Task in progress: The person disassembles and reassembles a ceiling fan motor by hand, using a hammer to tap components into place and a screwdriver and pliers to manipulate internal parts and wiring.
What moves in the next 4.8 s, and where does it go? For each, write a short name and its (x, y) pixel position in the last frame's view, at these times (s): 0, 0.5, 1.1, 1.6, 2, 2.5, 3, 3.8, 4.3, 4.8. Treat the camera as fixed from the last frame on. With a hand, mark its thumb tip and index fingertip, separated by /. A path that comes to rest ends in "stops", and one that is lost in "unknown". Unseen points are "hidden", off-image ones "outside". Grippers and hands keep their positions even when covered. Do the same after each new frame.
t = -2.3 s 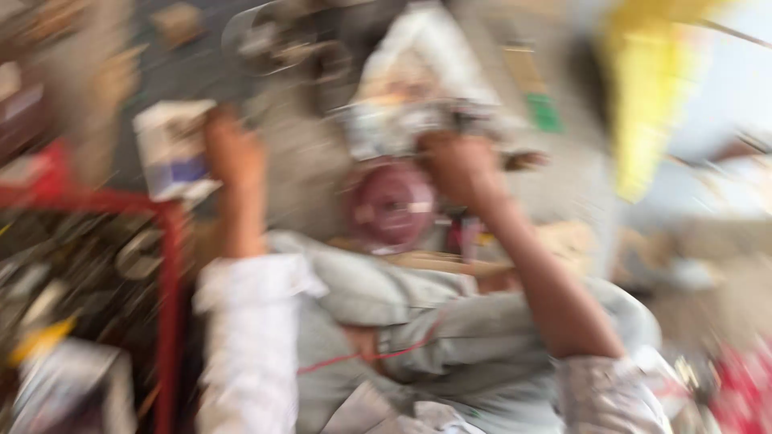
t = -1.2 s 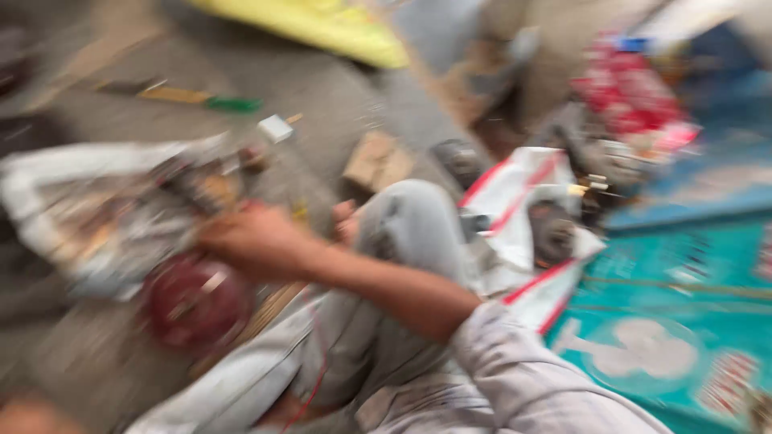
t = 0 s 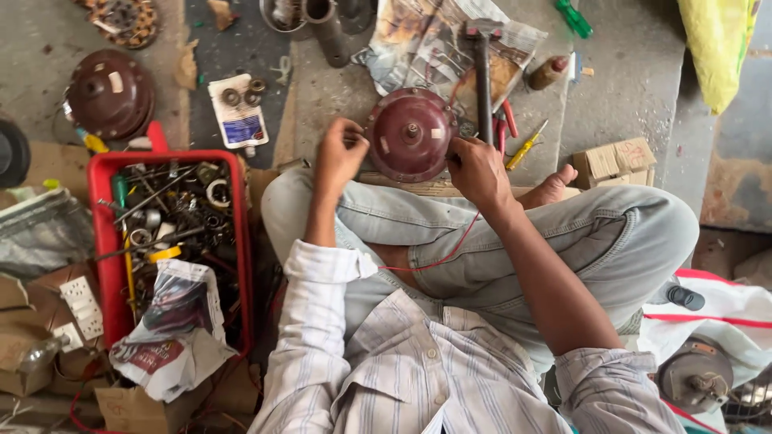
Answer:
maroon fan motor housing: (411, 135) (410, 145) (410, 156) (410, 155) (409, 152) (405, 149) (400, 148) (399, 139) (402, 135) (394, 129)
left hand: (363, 141)/(357, 132) (371, 154)/(366, 145) (372, 164)/(373, 159) (373, 169)/(372, 158) (372, 166)/(369, 154) (366, 163)/(366, 147) (361, 162)/(363, 145) (360, 157)/(359, 140) (360, 156)/(368, 135) (398, 130)/(394, 121)
right hand: (451, 162)/(450, 153) (447, 171)/(446, 171) (439, 180)/(446, 175) (441, 182)/(447, 173) (438, 179)/(443, 166) (436, 176)/(441, 166) (431, 172)/(435, 165) (428, 169)/(435, 159) (433, 160)/(441, 153) (438, 139)/(440, 137)

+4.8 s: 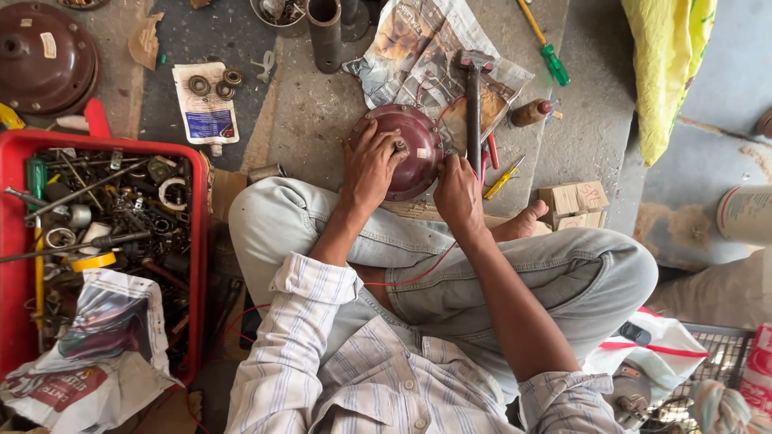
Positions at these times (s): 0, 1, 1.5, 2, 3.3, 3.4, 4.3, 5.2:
maroon fan motor housing: (398, 151) (372, 136) (374, 129) (394, 120) (385, 120) (382, 118) (379, 123) (377, 128)
hammer with dark metal handle: (473, 108) (458, 131) (440, 142) stops
green-handled screwdriver: (538, 33) (538, 33) (538, 33) (538, 33) (538, 33) (538, 33) hidden (497, 145)
small brown oil bottle: (530, 113) (530, 113) (530, 113) (564, 127) (566, 136) stops
left hand: (404, 152)/(398, 141) (381, 133)/(377, 124) (385, 130)/(383, 117) (399, 132)/(392, 122) (393, 131)/(383, 117) (387, 128)/(382, 114) (391, 136)/(387, 116) (394, 132)/(386, 112)
right hand: (442, 167)/(444, 165) (427, 206)/(414, 193) (481, 158)/(456, 141) (562, 120)/(587, 105) (576, 125)/(600, 110) (586, 96)/(602, 85) unknown

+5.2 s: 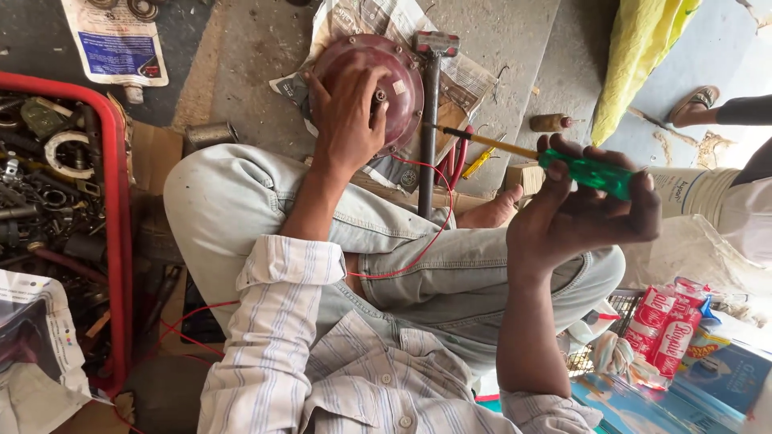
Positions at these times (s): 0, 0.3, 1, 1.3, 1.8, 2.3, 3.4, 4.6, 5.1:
green-handled screwdriver: (531, 154) (533, 139) (515, 142) (513, 145) (513, 142) (527, 129) (523, 122) (548, 164) (511, 159)
left hand: (387, 100)/(381, 72) (392, 102)/(384, 89) (391, 104)/(395, 82) (390, 104)/(397, 79) (389, 106)/(398, 79) (399, 102)/(380, 85) (402, 99)/(387, 84) (389, 100)/(387, 84) (395, 101)/(380, 83)
right hand: (569, 161)/(645, 178) (578, 147)/(659, 161) (554, 152)/(621, 164) (549, 156)/(609, 170) (546, 152)/(606, 172) (553, 135)/(626, 145) (544, 125)/(622, 124) (574, 170)/(662, 183) (536, 166)/(611, 177)

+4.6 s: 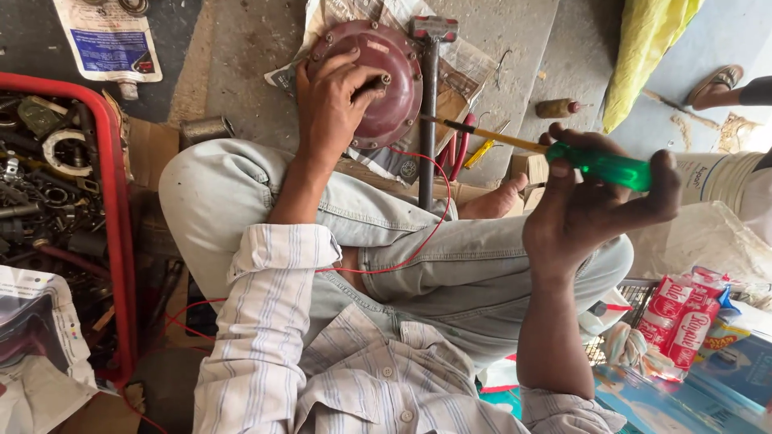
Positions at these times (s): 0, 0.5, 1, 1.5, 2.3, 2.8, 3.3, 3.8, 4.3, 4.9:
maroon fan motor housing: (364, 84) (360, 83) (358, 81) (357, 82) (360, 83) (361, 88) (373, 72) (370, 79) (369, 79) (379, 93)
green-handled screwdriver: (537, 148) (503, 146) (502, 150) (500, 149) (510, 129) (500, 138) (507, 141) (493, 140) (507, 150) (517, 159)
left hand: (382, 94)/(380, 77) (388, 94)/(373, 76) (384, 94)/(387, 76) (382, 96)/(388, 77) (392, 95)/(378, 82) (386, 103)/(393, 80) (418, 99)/(396, 71) (401, 102)/(414, 86) (406, 102)/(405, 83) (404, 115)/(366, 42)
right hand: (565, 155)/(652, 164) (527, 153)/(601, 160) (528, 154)/(607, 163) (525, 153)/(605, 162) (535, 129)/(596, 126) (564, 161)/(537, 140) (566, 162)/(536, 131) (554, 155)/(510, 131) (532, 172)/(518, 142) (578, 186)/(538, 157)

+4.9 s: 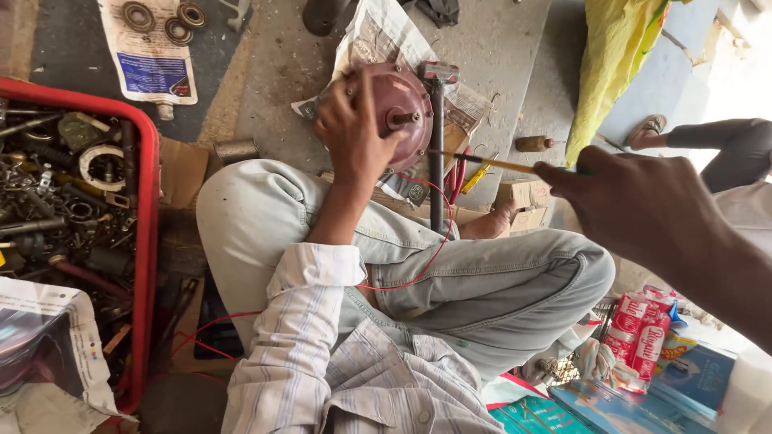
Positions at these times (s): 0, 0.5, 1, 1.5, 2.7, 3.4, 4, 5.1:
maroon fan motor housing: (384, 117) (369, 112) (370, 112) (369, 114) (374, 116) (365, 118) (371, 110) (365, 115)
hammer with dark metal handle: (437, 142) (437, 142) (437, 142) (437, 142) (437, 142) (437, 142) (429, 119) (467, 90)
green-handled screwdriver: (521, 169) (515, 154) (501, 142) (509, 128) (483, 136) (536, 83) (499, 85) (499, 85)
left hand: (405, 137)/(374, 72) (394, 124)/(399, 105) (395, 122)/(401, 105) (404, 125)/(396, 102) (409, 141)/(411, 115) (394, 130)/(392, 112) (387, 122)/(376, 106) (383, 133)/(366, 119)
right hand: (574, 189)/(537, 167) (548, 182)/(542, 161) (543, 168)/(531, 155) (571, 144)/(538, 119) (554, 152)/(526, 134) (578, 101)/(582, 101) (416, 150)/(439, 126) unknown

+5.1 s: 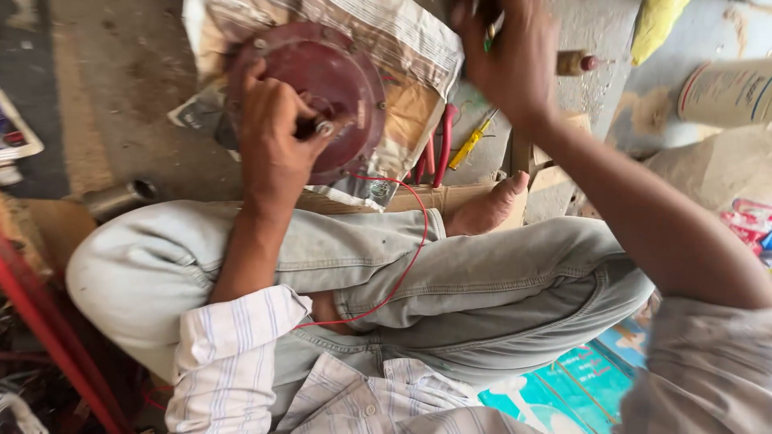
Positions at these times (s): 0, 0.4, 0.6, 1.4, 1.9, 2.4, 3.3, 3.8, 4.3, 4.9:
hammer with dark metal handle: (441, 68) (462, 50) stops
red-handled combination pliers: (429, 151) (450, 138) (449, 124) (597, 143) (470, 129) (426, 88) (403, 165) (422, 144) (414, 119) (427, 134)
left hand: (342, 120)/(308, 112) (350, 117)/(325, 107) (339, 124)/(338, 100) (341, 126)/(316, 88) (340, 124)/(344, 106) (334, 128)/(338, 108) (353, 107)/(309, 88) (360, 126)/(345, 97) (359, 125)/(348, 104) (349, 115)/(345, 88)

